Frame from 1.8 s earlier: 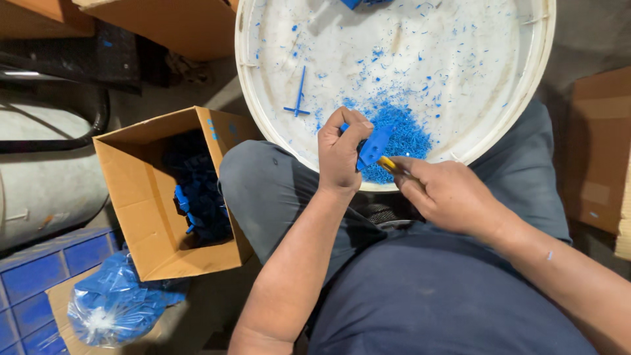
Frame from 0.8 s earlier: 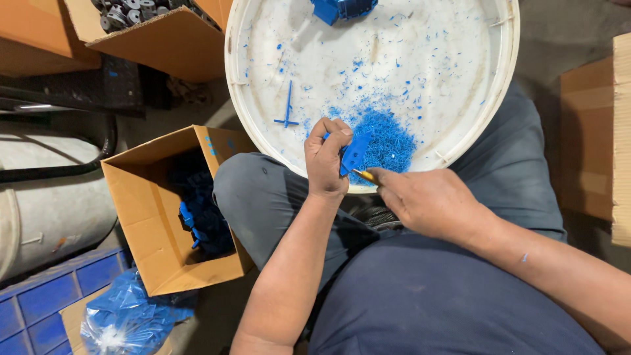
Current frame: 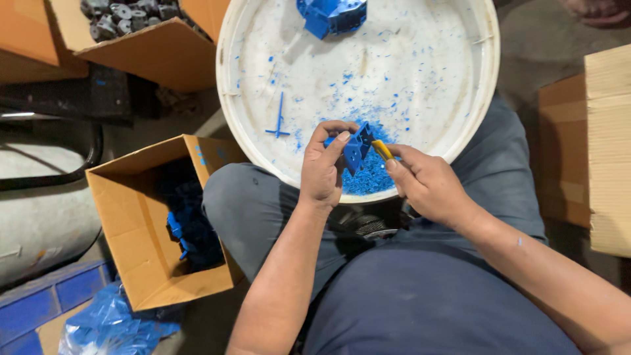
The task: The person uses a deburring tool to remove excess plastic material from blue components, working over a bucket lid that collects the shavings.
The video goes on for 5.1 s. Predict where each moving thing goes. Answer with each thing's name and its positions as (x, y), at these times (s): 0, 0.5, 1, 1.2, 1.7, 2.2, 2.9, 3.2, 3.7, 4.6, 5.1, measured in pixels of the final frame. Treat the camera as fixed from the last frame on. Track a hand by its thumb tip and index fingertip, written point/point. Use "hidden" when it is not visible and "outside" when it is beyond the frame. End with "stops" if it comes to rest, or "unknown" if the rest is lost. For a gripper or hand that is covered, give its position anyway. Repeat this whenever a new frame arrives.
blue plastic housing: (356, 148) (351, 154) (351, 153) (352, 152) (352, 151) (349, 149) (354, 153) (349, 150) (354, 174) (358, 172) (364, 180)
yellow utility knife: (384, 151) (371, 172) (365, 175) (369, 168) (372, 164) (391, 161) (371, 169) (378, 171) (376, 145) (385, 181) (380, 188)
left hand: (344, 136)/(343, 129) (343, 138)/(337, 145) (342, 138)/(337, 145) (340, 137)/(337, 145) (339, 134)/(336, 146) (338, 130)/(333, 146) (341, 135)/(336, 150) (337, 134)/(331, 150) (336, 148)/(348, 153) (378, 200)/(369, 158) (377, 206)/(376, 167)
right hand: (387, 167)/(380, 153) (380, 184)/(374, 181) (378, 187)/(374, 176) (381, 183)/(376, 170) (382, 180)/(376, 168) (390, 176)/(400, 175) (377, 180)/(373, 165) (382, 182)/(381, 172) (375, 161)/(376, 172) (394, 187)/(387, 174) (390, 194)/(390, 181)

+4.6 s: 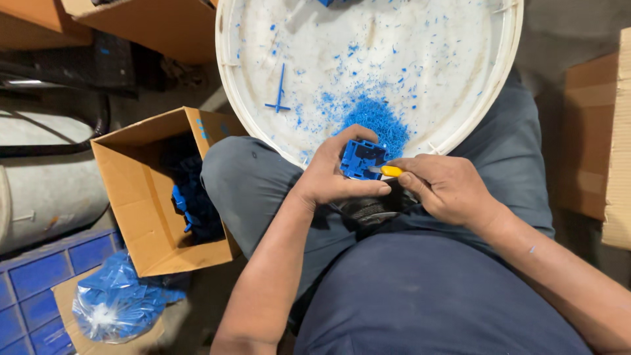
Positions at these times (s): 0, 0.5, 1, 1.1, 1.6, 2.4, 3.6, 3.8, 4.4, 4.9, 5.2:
yellow utility knife: (391, 171) (386, 178) (381, 176) (381, 175) (381, 165) (389, 156) (388, 168) (390, 168) stops
left hand: (383, 191)/(375, 146) (381, 197)/(382, 156) (383, 192)/(380, 154) (385, 190)/(379, 153) (391, 178)/(372, 144) (392, 173)/(370, 138) (388, 186)/(378, 148) (388, 186)/(378, 148) (389, 184)/(378, 147) (385, 180)/(377, 143) (384, 181)/(377, 145)
right hand: (401, 177)/(394, 163) (395, 185)/(397, 171) (392, 182)/(394, 171) (393, 180)/(393, 170) (392, 175)/(387, 162) (397, 164)/(389, 162) (396, 175)/(395, 166) (396, 175)/(395, 165) (395, 171)/(397, 164) (402, 166)/(402, 169) (400, 165)/(406, 171)

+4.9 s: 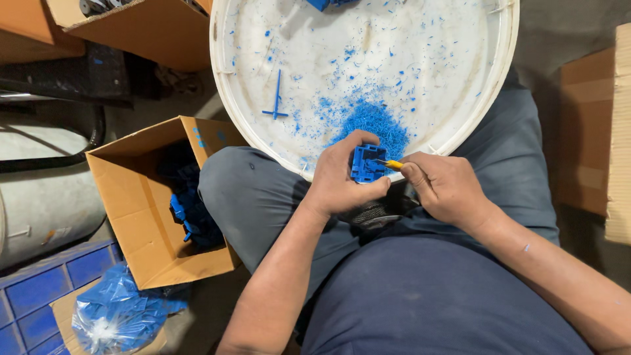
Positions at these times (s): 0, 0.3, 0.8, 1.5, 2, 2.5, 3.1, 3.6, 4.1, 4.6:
yellow utility knife: (393, 165) (392, 165) (391, 166) (389, 163) (393, 158) (385, 165) (382, 166) (382, 173) (389, 167) (390, 162)
left hand: (386, 181)/(376, 144) (385, 181)/(377, 146) (384, 183)/(377, 149) (391, 183)/(374, 148) (396, 179)/(369, 148) (397, 187)/(372, 152) (394, 183)/(373, 151) stops
right hand: (402, 166)/(403, 169) (400, 166)/(406, 171) (398, 167)/(407, 175) (401, 171)/(396, 155) (399, 163)/(394, 158) (394, 167)/(393, 172) (392, 167)/(391, 172) (392, 174)/(395, 177) (393, 174)/(389, 165) (395, 169)/(389, 163)

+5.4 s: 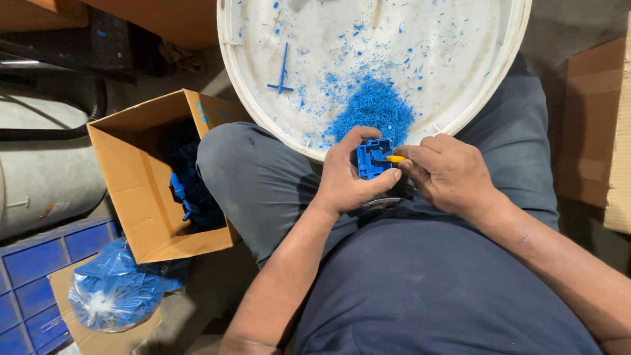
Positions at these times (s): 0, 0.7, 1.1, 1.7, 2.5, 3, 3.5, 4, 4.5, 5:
blue plastic housing: (374, 158) (374, 159) (373, 160) (376, 166) (380, 169) (377, 164) (371, 165) (374, 171) (368, 155) (357, 159)
yellow utility knife: (395, 159) (397, 158) (396, 158) (393, 167) (397, 174) (394, 171) (394, 170) (389, 180) (417, 146) (421, 138)
right hand: (399, 164)/(396, 152) (400, 164)/(398, 152) (398, 163)/(400, 156) (401, 171)/(399, 166) (402, 181)/(405, 163) (404, 178)/(402, 161) (401, 173)/(403, 171) (398, 183)/(405, 181) (425, 152)/(409, 156) (430, 145)/(413, 143)

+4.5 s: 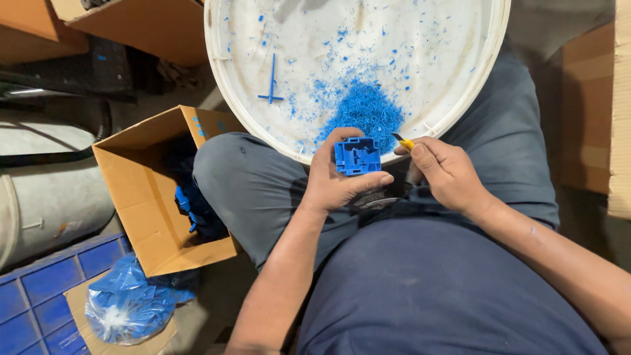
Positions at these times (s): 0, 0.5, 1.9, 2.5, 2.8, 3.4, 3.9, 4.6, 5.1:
blue plastic housing: (358, 157) (350, 161) (369, 139) (361, 140) (344, 138) (348, 143) (346, 142) (364, 151) (365, 153)
yellow utility knife: (406, 144) (410, 136) (395, 139) (398, 137) (388, 137) (381, 147) (386, 152) (392, 150) (393, 158)
left hand: (387, 180)/(363, 138) (373, 169)/(343, 137) (368, 162)/(363, 126) (347, 122)/(350, 106) (352, 126)/(344, 115) (352, 132)/(341, 124) (348, 129)/(335, 120) (349, 120)/(351, 126) (351, 121)/(351, 126)
right hand: (414, 150)/(400, 155) (419, 143)/(403, 142) (373, 159)/(380, 127) (386, 148)/(384, 139) (393, 144)/(381, 137) (386, 150)/(382, 152) (389, 158)/(381, 152) (372, 163)/(389, 147) (376, 165)/(401, 165)

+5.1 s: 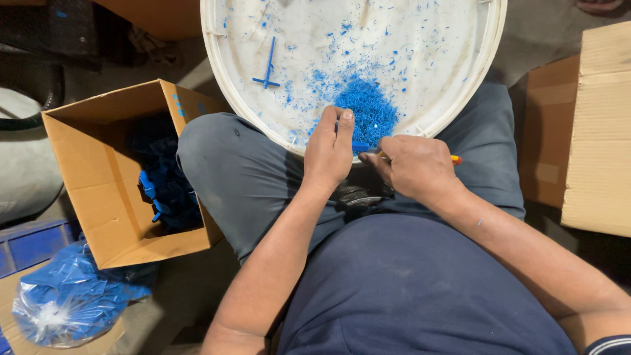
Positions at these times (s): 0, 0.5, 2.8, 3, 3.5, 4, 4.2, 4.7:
yellow utility knife: (384, 154) (386, 145) (413, 75) (403, 119) (402, 130) (400, 141) (406, 143) (390, 137)
blue plastic housing: hidden hidden (381, 85) (373, 117) (369, 144) (377, 141) (379, 140) (367, 145)
left hand: (348, 112)/(345, 118) (346, 112)/(353, 119) (373, 93)/(362, 71) (364, 109)/(367, 99) (369, 117)/(369, 123) (372, 116)/(379, 122) (371, 118)/(381, 121) (365, 106)/(369, 108)
right hand: (367, 159)/(390, 162) (365, 164)/(367, 142) (385, 100)/(400, 83) (391, 123)/(390, 114) (395, 142)/(383, 129) (384, 148)/(384, 130) (390, 147)/(389, 129) (361, 174)/(382, 135)

